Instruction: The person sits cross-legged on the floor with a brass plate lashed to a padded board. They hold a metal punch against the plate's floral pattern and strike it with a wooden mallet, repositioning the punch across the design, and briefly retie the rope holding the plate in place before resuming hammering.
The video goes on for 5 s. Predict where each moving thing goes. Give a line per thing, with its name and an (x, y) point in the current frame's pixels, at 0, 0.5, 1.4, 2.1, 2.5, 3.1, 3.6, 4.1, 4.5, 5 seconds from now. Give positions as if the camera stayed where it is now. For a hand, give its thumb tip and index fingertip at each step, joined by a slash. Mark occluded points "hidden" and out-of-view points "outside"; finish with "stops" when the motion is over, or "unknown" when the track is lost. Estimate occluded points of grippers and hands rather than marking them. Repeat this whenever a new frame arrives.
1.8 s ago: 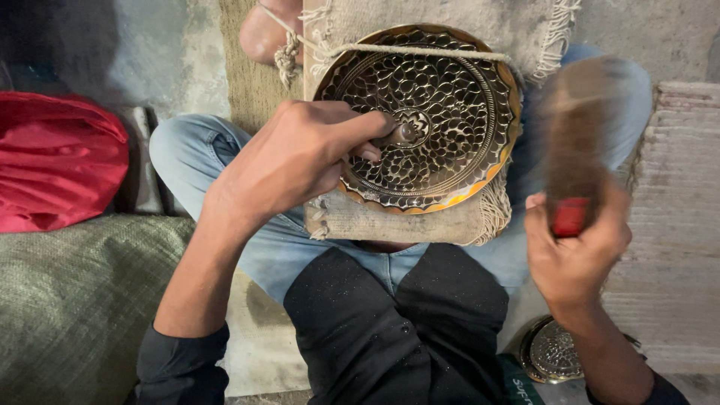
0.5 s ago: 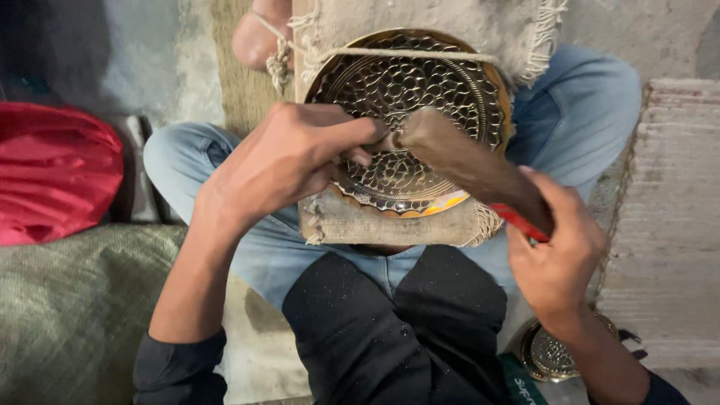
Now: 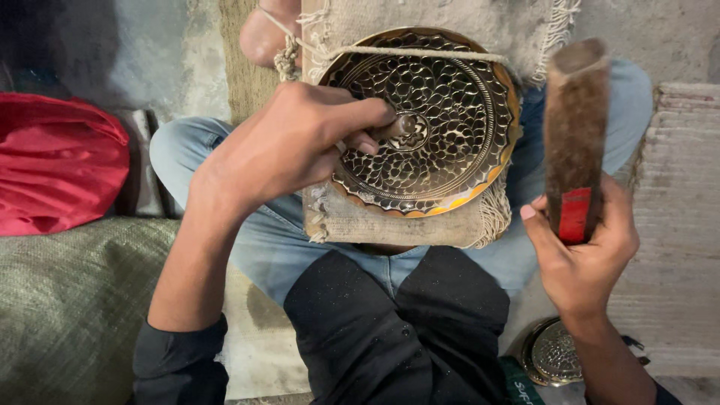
wooden mallet stick with red tape: (576, 144) (513, 145) (514, 136) (617, 123) (607, 139) (516, 139) (496, 152) (544, 124) (503, 145) (477, 146)
metal punch: (391, 127) (376, 120) (374, 120) (370, 119) (370, 118) (367, 122) (370, 122) (367, 117) stops
left hand: (337, 148)/(383, 120) (322, 153)/(363, 109) (325, 147)/(356, 119) (317, 147)/(358, 110) (320, 141)/(358, 110) (330, 140)/(359, 111) (321, 146)/(353, 117) (321, 137)/(358, 107) (331, 132)/(356, 112) (318, 139)/(357, 107)
right hand: (530, 208)/(574, 178) (537, 187)/(574, 153) (534, 197)/(560, 147) (537, 186)/(569, 158) (535, 192)/(571, 162) (546, 185)/(579, 139) (524, 215)/(543, 167) (541, 182)/(600, 146) (533, 207)/(551, 158) (533, 195)/(544, 150)

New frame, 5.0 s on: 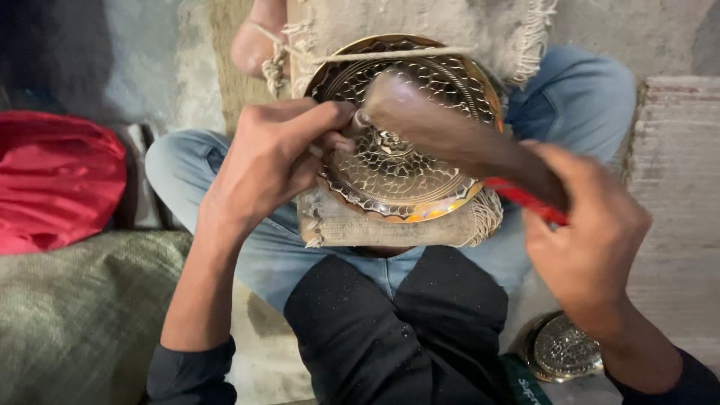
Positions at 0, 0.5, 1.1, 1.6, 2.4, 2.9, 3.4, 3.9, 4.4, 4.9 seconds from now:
wooden mallet stick with red tape: (469, 146) (511, 133) (447, 164) (546, 156) (564, 188) (560, 195) stops
metal punch: (356, 124) (360, 123) (351, 130) (271, 127) (164, 146) (188, 156) (274, 73) (281, 67) (293, 74) (294, 78)
engraved brass plate with orange rim: (401, 128) (401, 128) (401, 128) (401, 128) (401, 128) (401, 128) (375, 129) (388, 130) (389, 128) (396, 124)
knotted beige rope: (385, 55) (385, 55) (385, 55) (385, 55) (385, 55) (385, 55) (367, 55) (376, 54) (379, 54) (382, 58)
left hand: (313, 146)/(349, 113) (312, 150)/(343, 122) (313, 153)/(347, 119) (276, 126)/(305, 115) (194, 141)/(179, 143) (219, 145)/(208, 149) (295, 66)/(307, 40) (299, 68)/(306, 48) (302, 87)/(320, 56) (303, 86)/(321, 59)
right hand: (527, 192)/(535, 148) (518, 197)/(547, 155) (500, 210)/(509, 169) (510, 206)/(548, 174) (512, 224)/(571, 194) (541, 203)/(569, 181) (465, 133)/(501, 107) (476, 112)/(517, 100) (476, 122)/(514, 99) (484, 130)/(525, 111)

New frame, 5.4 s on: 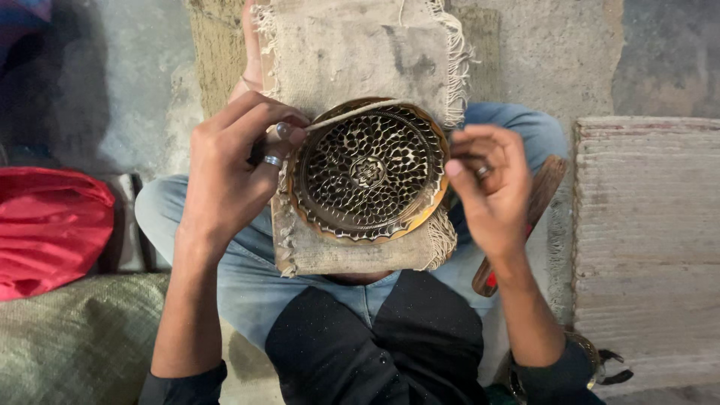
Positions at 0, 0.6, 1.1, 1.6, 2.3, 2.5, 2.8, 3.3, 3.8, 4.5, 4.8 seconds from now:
wooden mallet stick with red tape: (528, 223) (528, 223) (528, 223) (528, 223) (528, 223) (528, 223) (528, 223) (528, 223) (528, 223) (512, 228) (546, 206)
metal punch: (276, 134) (247, 145) outside (343, 18) (294, 9) (219, 71) (256, 187) (264, 181) (269, 189) (382, 207) (399, 196)
knotted beige rope: (352, 113) (360, 138) (361, 141) (361, 141) (361, 141) (361, 141) (366, 140) (366, 144) (369, 145) (362, 144) (362, 144)
left hand: (291, 137)/(302, 117) (283, 135)/(285, 113) (381, 4)/outside (374, 38)/(323, 35) (311, 11)/(319, 8) (249, 39)/(237, 53) (298, 171)/(293, 131) (287, 166)/(288, 137) (293, 167)/(286, 137) (400, 219)/(396, 190) (391, 219)/(407, 182)
right hand: (447, 162)/(467, 131) (446, 143)/(460, 128) (435, 199)/(438, 171) (440, 195)/(445, 168) (443, 192)/(454, 158) (444, 192)/(457, 158) (449, 161)/(450, 129) (454, 159)/(459, 137) (461, 160)/(467, 136) (494, 250)/(527, 235) (550, 227)/(546, 201)

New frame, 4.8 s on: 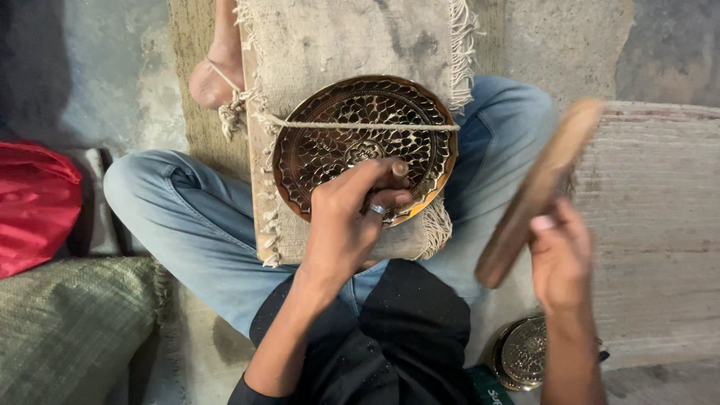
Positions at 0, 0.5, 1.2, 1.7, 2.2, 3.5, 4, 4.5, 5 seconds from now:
wooden mallet stick with red tape: (539, 191) (539, 143) (617, 96) (490, 128) (475, 141) (428, 143) (433, 152) (445, 89) (413, 149)
metal punch: (390, 178) (404, 179) (350, 199) (357, 195) (357, 198) (353, 196) (351, 206) (346, 194) (344, 208)
left hand: (381, 201)/(400, 164) (371, 212)/(403, 164) (370, 201)/(370, 177) (359, 208)/(363, 177) (360, 213)/(361, 174) (356, 205)/(361, 190) (357, 206)/(362, 191) (348, 208)/(349, 186) (348, 210)/(350, 184)
right hand: (540, 212)/(537, 186) (541, 157)/(569, 98) (541, 157)/(586, 98) (585, 120)/(531, 70) (546, 139)/(496, 83) (503, 129)/(471, 103) (510, 135)/(474, 104) (520, 124)/(473, 71) (490, 122)/(467, 94)

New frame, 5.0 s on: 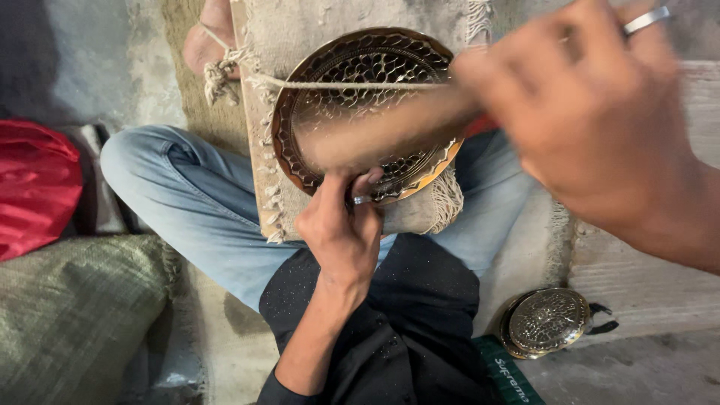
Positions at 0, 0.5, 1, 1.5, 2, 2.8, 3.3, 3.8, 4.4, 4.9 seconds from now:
wooden mallet stick with red tape: (422, 118) (421, 95) (423, 108) (440, 128) (479, 73) (437, 89) (444, 109) (507, 111) (539, 71) (475, 124)
metal punch: (350, 182) (353, 166) (359, 167) (356, 168) (353, 169) (351, 166) (342, 181) (369, 160) (373, 153) hidden
left hand: (354, 184)/(355, 157) (358, 177)/(360, 167) (356, 188)/(366, 168) (354, 197)/(366, 170) (350, 195)/(351, 155) (349, 185)/(356, 161) (347, 180)/(348, 155) (356, 183)/(373, 146) (353, 179)/(370, 148) (354, 183)/(369, 151)
right hand: (506, 86)/(481, 55) (514, 98)/(477, 69) (504, 99)/(476, 73) (521, 105)/(479, 72) (533, 88)/(499, 45) (519, 100)/(473, 60) (508, 131)/(504, 59) (554, 135)/(579, 68) (557, 132)/(530, 79) (532, 128)/(527, 81)

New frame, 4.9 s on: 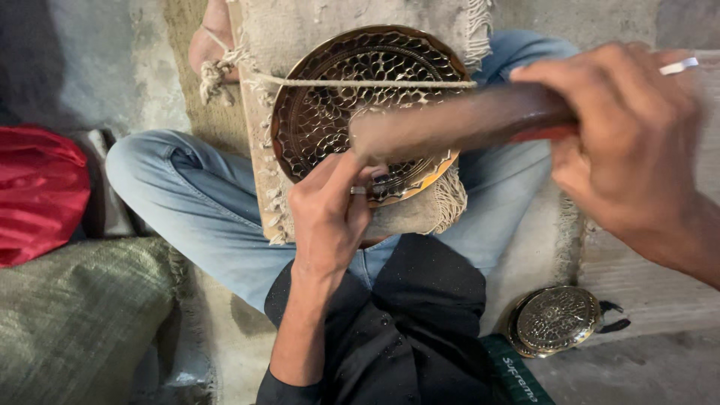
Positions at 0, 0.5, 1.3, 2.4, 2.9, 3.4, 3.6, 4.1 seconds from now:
wooden mallet stick with red tape: (478, 120) (475, 127) (660, 138) (581, 79) (497, 99) (497, 114) (619, 58) (479, 115)
metal punch: hidden hidden (300, 188) (389, 144) (388, 147) (389, 150) (391, 150) hidden
left hand: (357, 182)/(371, 150) (354, 180)/(369, 144) (333, 177)/(317, 160) (357, 176)/(382, 139) (358, 179)/(381, 146) (357, 175)/(382, 143) (358, 183)/(384, 141) (355, 183)/(385, 147)
right hand: (537, 124)/(531, 75) (554, 128)/(531, 81) (579, 158)/(628, 121) (541, 105)/(576, 89) (546, 100)/(552, 88) (546, 120)/(560, 108) (530, 131)/(551, 128) (542, 102)/(553, 94)

